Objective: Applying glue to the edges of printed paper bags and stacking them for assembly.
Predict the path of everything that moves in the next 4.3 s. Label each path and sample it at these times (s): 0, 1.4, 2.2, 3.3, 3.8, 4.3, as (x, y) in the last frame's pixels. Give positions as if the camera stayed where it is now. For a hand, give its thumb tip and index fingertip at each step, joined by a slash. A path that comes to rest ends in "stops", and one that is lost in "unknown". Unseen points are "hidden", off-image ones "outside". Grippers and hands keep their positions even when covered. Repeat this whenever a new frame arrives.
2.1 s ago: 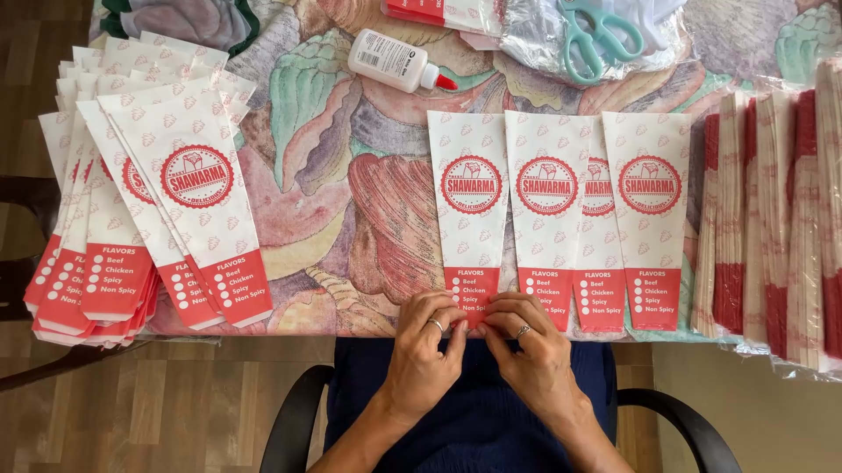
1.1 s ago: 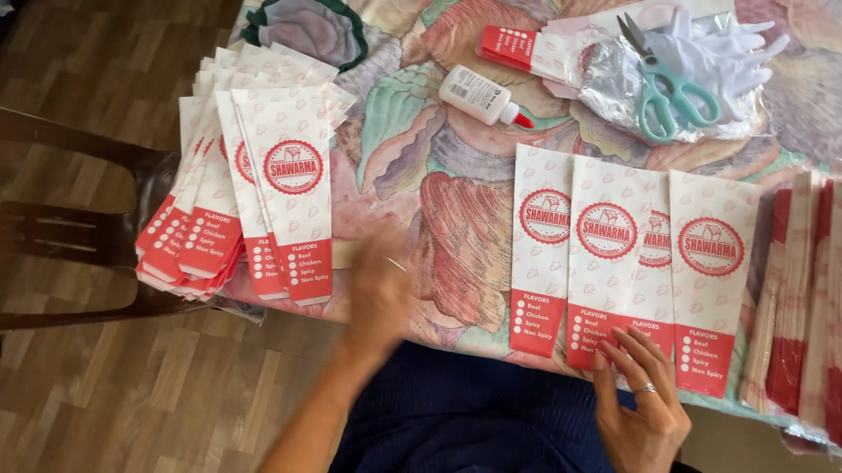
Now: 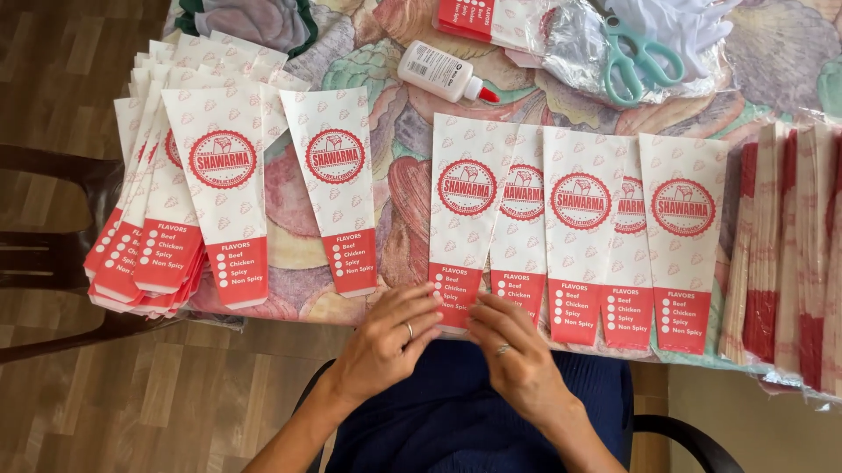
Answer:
red and white shawarma paper bag: (341, 191) (353, 191) (417, 219) stops
left hand: (442, 328)/(444, 314) (378, 280)/(400, 238) (420, 317)/(443, 296) (401, 312)/(413, 298) (402, 330)/(405, 319) (405, 317)/(404, 314)
right hand: (472, 334)/(466, 323) (473, 327)/(465, 316) (514, 329)/(499, 313) (565, 326)/(562, 315) (416, 334)/(424, 329) (423, 321)/(427, 326)

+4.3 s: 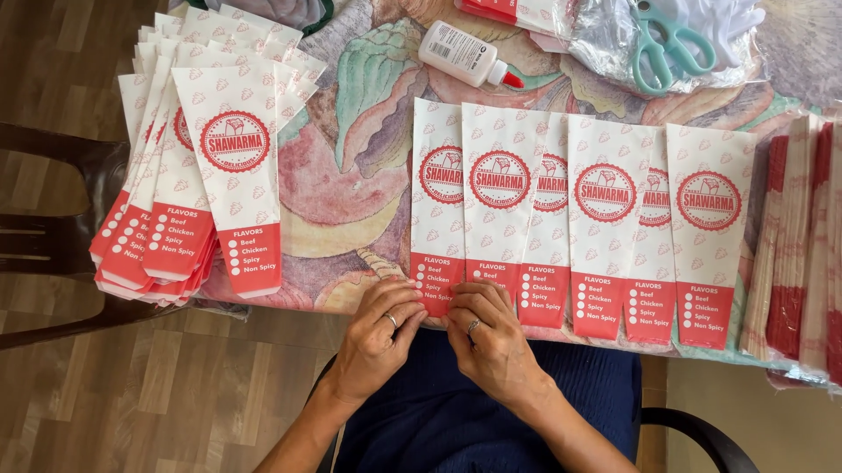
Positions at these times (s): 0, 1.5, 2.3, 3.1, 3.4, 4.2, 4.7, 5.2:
red and white shawarma paper bag: (239, 180) (392, 204) stops
red and white shawarma paper bag: hidden (192, 161) (192, 161) (192, 161) (192, 161) (324, 173) (337, 197) (337, 194)
left hand: (424, 310)/(424, 306) (390, 274)/(406, 242) (373, 314)/(371, 308) (372, 297)/(373, 297) (368, 297)/(373, 291) (323, 249)/(331, 225) (350, 266)/(343, 245) (331, 306)/(327, 289)
right hand: (445, 313)/(448, 319) (450, 318)/(428, 301) (385, 314)/(390, 313) (393, 300)/(399, 310) (404, 304)/(396, 304) (404, 301)/(384, 296) (402, 308)/(379, 298) (338, 310)/(345, 298)

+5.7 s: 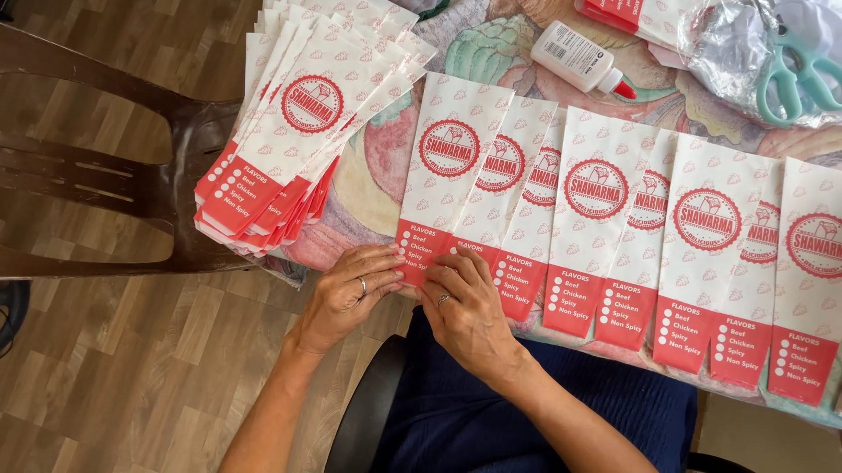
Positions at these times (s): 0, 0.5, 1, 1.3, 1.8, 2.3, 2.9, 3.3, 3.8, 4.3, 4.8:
red and white shawarma paper bag: (292, 134) (292, 134) (284, 138) (320, 141) (332, 133) (319, 142) outside (133, 100) (345, 154) (390, 177) (391, 171)
red and white shawarma paper bag: hidden hidden hidden hidden (357, 139) (335, 130) (317, 49) (284, 104) stops
left hand: (401, 282)/(403, 279) (409, 273)/(404, 265) (285, 191)/(257, 159) (290, 186)/(294, 161) (290, 169)/(291, 163) (298, 186)/(309, 161) outside (220, 185)/(233, 172) (365, 219)/(387, 183) (383, 212)/(420, 164) (393, 202)/(417, 158)
right hand: (414, 288)/(423, 288) (422, 283)/(427, 280) (424, 288)/(421, 281) (424, 289)/(422, 280) (418, 288)/(412, 282) (350, 147)/(381, 130) (365, 121)/(377, 103) (360, 131)/(360, 109) (431, 222)/(427, 214) (401, 253)/(412, 228) (404, 251)/(415, 226)

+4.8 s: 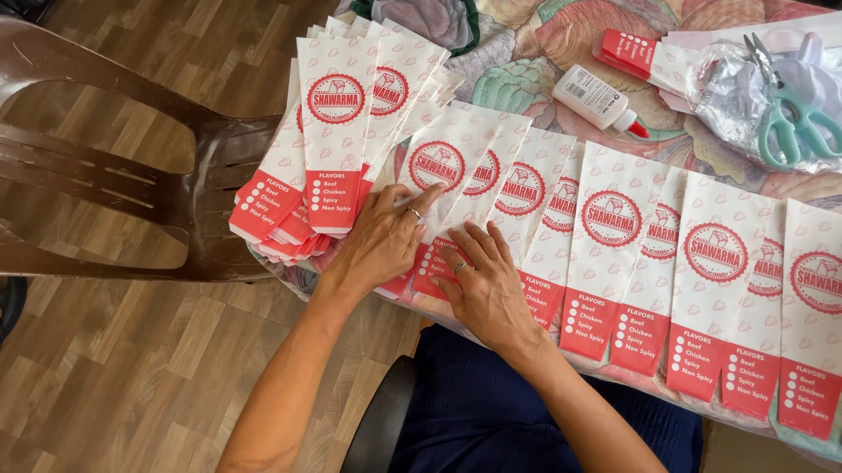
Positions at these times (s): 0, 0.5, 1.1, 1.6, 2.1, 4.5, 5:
white glue bottle with red nozzle: (595, 100) (595, 100) (595, 100) (595, 100) (595, 100) outside outside
red and white shawarma paper bag: (421, 198) (410, 184) (413, 189) stops
left hand: (419, 228)/(445, 187) (416, 219)/(419, 185) (373, 284)/(382, 274) (374, 278)/(378, 274) (376, 270)/(376, 272) outside (709, 365)/(703, 356)
right hand: (428, 276)/(440, 252) (431, 277)/(441, 254) (383, 294)/(393, 285) (390, 286)/(398, 283) (394, 278)/(399, 279) (840, 440)/outside (838, 469)/outside

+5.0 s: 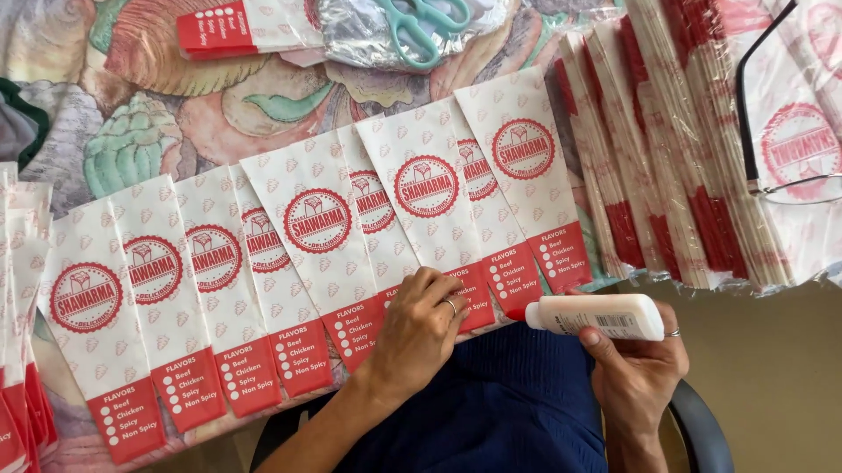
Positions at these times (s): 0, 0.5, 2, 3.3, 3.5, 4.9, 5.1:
white glue bottle with red nozzle: (593, 317) (544, 328) (561, 334) (453, 362) (496, 342) (372, 390) (363, 391)
left hand: (468, 307)/(460, 303) (470, 339)/(465, 295) (438, 308)/(460, 293) (415, 361)/(401, 331) (414, 347)/(402, 333) (342, 376)/(341, 342) (352, 387)/(341, 344)
right hand: (588, 333)/(623, 311) (533, 350)/(560, 320) (556, 343)/(592, 330) (464, 371)/(490, 334) (506, 349)/(540, 329) (400, 391)/(418, 349) (394, 391)/(413, 348)

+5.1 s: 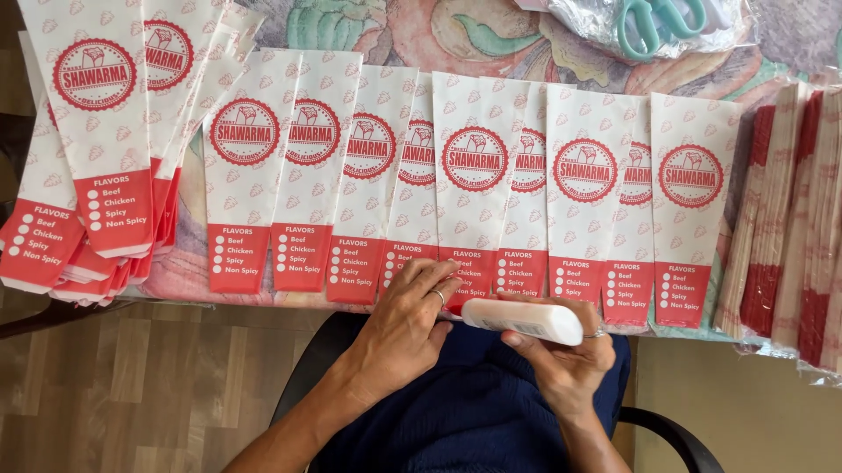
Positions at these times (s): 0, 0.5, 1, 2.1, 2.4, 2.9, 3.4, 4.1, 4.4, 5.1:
white glue bottle with red nozzle: (521, 319) (544, 325) (571, 324) (495, 307) (459, 302) (508, 310) (464, 304) (438, 292) (382, 292) (414, 290)
left hand: (446, 321)/(459, 277) (455, 302)/(460, 275) (443, 290)/(457, 276) (403, 318)/(412, 278) (377, 315)/(410, 275) (393, 298)/(411, 269) (374, 307)/(412, 271) (335, 294)/(342, 278) (320, 316)/(341, 281) (333, 291)/(344, 276)
right hand: (503, 338)/(537, 308) (530, 342)/(564, 324) (566, 337)/(607, 319) (485, 322)/(523, 307) (448, 319)/(483, 297) (501, 326)/(537, 310) (452, 320)/(488, 294) (427, 311)/(462, 282) (372, 312)/(394, 280) (403, 306)/(437, 286)

